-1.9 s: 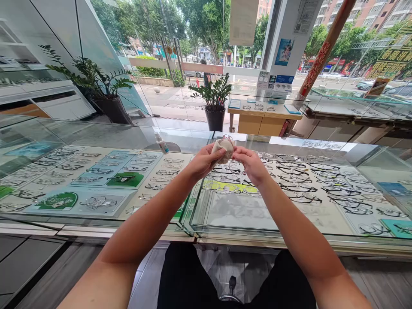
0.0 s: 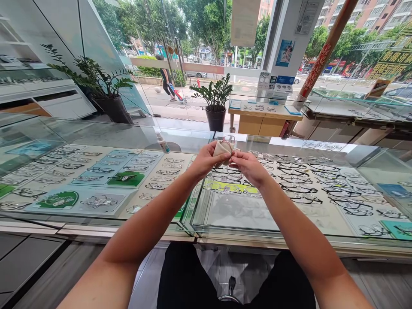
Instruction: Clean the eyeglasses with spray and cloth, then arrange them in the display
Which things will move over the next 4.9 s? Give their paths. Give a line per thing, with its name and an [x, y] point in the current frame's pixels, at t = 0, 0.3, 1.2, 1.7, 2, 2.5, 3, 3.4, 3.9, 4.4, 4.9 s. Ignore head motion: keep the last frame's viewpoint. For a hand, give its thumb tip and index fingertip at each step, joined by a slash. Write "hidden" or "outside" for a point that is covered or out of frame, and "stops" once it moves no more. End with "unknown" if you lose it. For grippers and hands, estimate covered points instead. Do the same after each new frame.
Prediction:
pink-framed eyeglasses: [229, 147] [228, 148] [228, 148] [226, 147] [226, 152] [227, 149] [227, 146] [243, 138] [229, 150] [236, 148] [232, 136]
beige cleaning cloth: [222, 149] [220, 150] [222, 151] [220, 151] [219, 152] [221, 151] [219, 148] [206, 142] [212, 151] [210, 149] [199, 139]
left hand: [232, 155]/[229, 149] [233, 151]/[226, 150] [230, 155]/[230, 149] [233, 151]/[227, 152] [225, 142]/[225, 155] [234, 155]/[232, 150] [216, 133]/[221, 144] [215, 138]/[214, 137] [235, 160]/[225, 136] [233, 157]/[221, 138] [226, 139]/[207, 123]
right hand: [228, 158]/[229, 161] [226, 160]/[227, 161] [231, 157]/[234, 161] [225, 161]/[228, 164] [227, 161]/[230, 164] [231, 159]/[230, 160] [232, 153]/[234, 158] [248, 142]/[248, 148] [240, 155]/[243, 160] [258, 138]/[255, 140] [260, 135]/[258, 127]

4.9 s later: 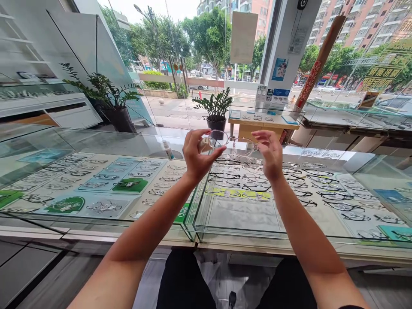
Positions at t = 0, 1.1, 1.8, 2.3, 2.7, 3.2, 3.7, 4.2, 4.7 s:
pink-framed eyeglasses: [232, 142] [248, 102] [250, 104] [251, 107] stops
beige cleaning cloth: [203, 146] [206, 110] [207, 112] stops
left hand: [227, 145]/[210, 132] [239, 115]/[218, 99] [238, 114]/[224, 101] [241, 117]/[226, 103] [242, 120]/[226, 105] [238, 118]/[224, 108] [240, 117]/[225, 107] [242, 119]/[224, 105] [238, 117]/[224, 106]
right hand: [257, 142]/[255, 135] [259, 117]/[269, 97] [264, 116]/[269, 100] [265, 119]/[267, 103] [266, 119]/[270, 103] [265, 119]/[270, 104] stops

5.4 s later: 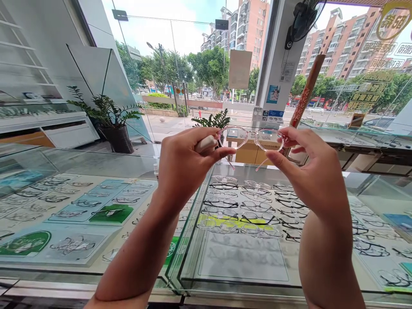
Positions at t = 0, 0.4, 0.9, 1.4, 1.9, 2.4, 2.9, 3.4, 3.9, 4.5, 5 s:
pink-framed eyeglasses: [251, 137] [251, 137] [244, 124] [236, 127] [235, 126] [239, 129] [243, 130] [242, 130] [238, 131] [244, 141] [238, 136]
beige cleaning cloth: [206, 144] [208, 145] [209, 143] [206, 144] [205, 146] [206, 146] [210, 145] [212, 144] [209, 141] [222, 150] [222, 147]
left hand: [238, 148]/[222, 136] [240, 150]/[223, 130] [231, 138]/[213, 112] [228, 136]/[207, 109] [227, 137]/[198, 110] [230, 138]/[201, 109] [231, 137]/[211, 111] [236, 140]/[210, 108] [233, 142]/[212, 111] [247, 155]/[236, 121] [251, 147]/[240, 152]
right hand: [266, 149]/[272, 134] [265, 149]/[269, 131] [260, 141]/[269, 111] [251, 144]/[258, 116] [266, 140]/[268, 115] [283, 128]/[267, 121] [280, 128]/[262, 121] [278, 128]/[258, 124] [268, 133]/[257, 133] [249, 148]/[249, 152] [244, 146]/[237, 146]

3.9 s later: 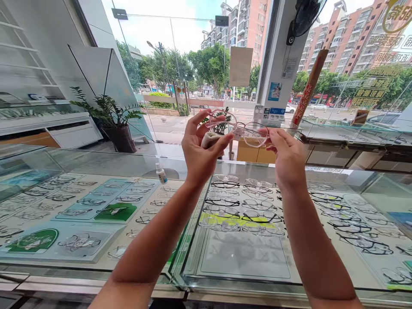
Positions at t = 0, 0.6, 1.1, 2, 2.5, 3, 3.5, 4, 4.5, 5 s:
pink-framed eyeglasses: [239, 130] [245, 140] [239, 134] [228, 165] [229, 170] stops
beige cleaning cloth: [210, 140] [223, 149] [223, 146] [223, 163] [225, 168] [227, 157] [175, 204] stops
wooden drawer with white trays: hidden hidden hidden hidden hidden hidden hidden outside outside [304, 301]
left hand: [234, 140]/[212, 109] [248, 153]/[237, 119] [252, 145]/[241, 150] [224, 165]/[224, 167] [227, 170]/[224, 170] [232, 158]/[229, 160] [189, 197]/[183, 192] [213, 265]/[207, 253] [264, 302]/[261, 300] outside
right hand: [269, 131]/[258, 131] [250, 147]/[250, 150] [245, 144]/[238, 145] [250, 143]/[247, 147] [241, 143]/[245, 150] [246, 151]/[241, 155] [234, 183]/[239, 189] [352, 240]/[349, 236] [395, 285]/[396, 285] [337, 274]/[341, 283]

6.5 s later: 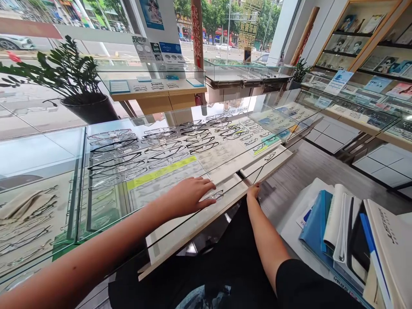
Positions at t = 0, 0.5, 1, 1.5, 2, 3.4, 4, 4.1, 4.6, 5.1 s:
black-framed eyeglasses: [239, 135] [239, 135] [239, 135] [239, 135] [232, 135] [231, 193] [235, 156] [234, 154] [235, 158] [238, 159]
left hand: [217, 201]/[216, 195] [220, 224]/[216, 224] [220, 227]/[220, 229] [219, 227]/[220, 228] [220, 231]/[219, 228] [208, 210]/[203, 187] [204, 215]/[201, 191] [203, 216]/[201, 192] [189, 215]/[194, 197] [191, 204]/[199, 191]
right hand: [252, 181]/[256, 184] [258, 187]/[261, 190] [277, 185]/[276, 181] [248, 134]/[242, 134] [235, 134]/[232, 137] [239, 190]/[240, 191] [237, 157]/[236, 157] [237, 155]/[236, 155] [238, 157]/[238, 158] [242, 157]/[241, 160]

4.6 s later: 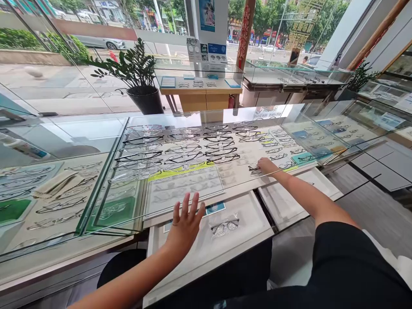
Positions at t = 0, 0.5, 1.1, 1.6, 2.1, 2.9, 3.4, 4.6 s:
left hand: [195, 221]/[204, 204] [200, 210]/[211, 198] [203, 206]/[212, 199] stops

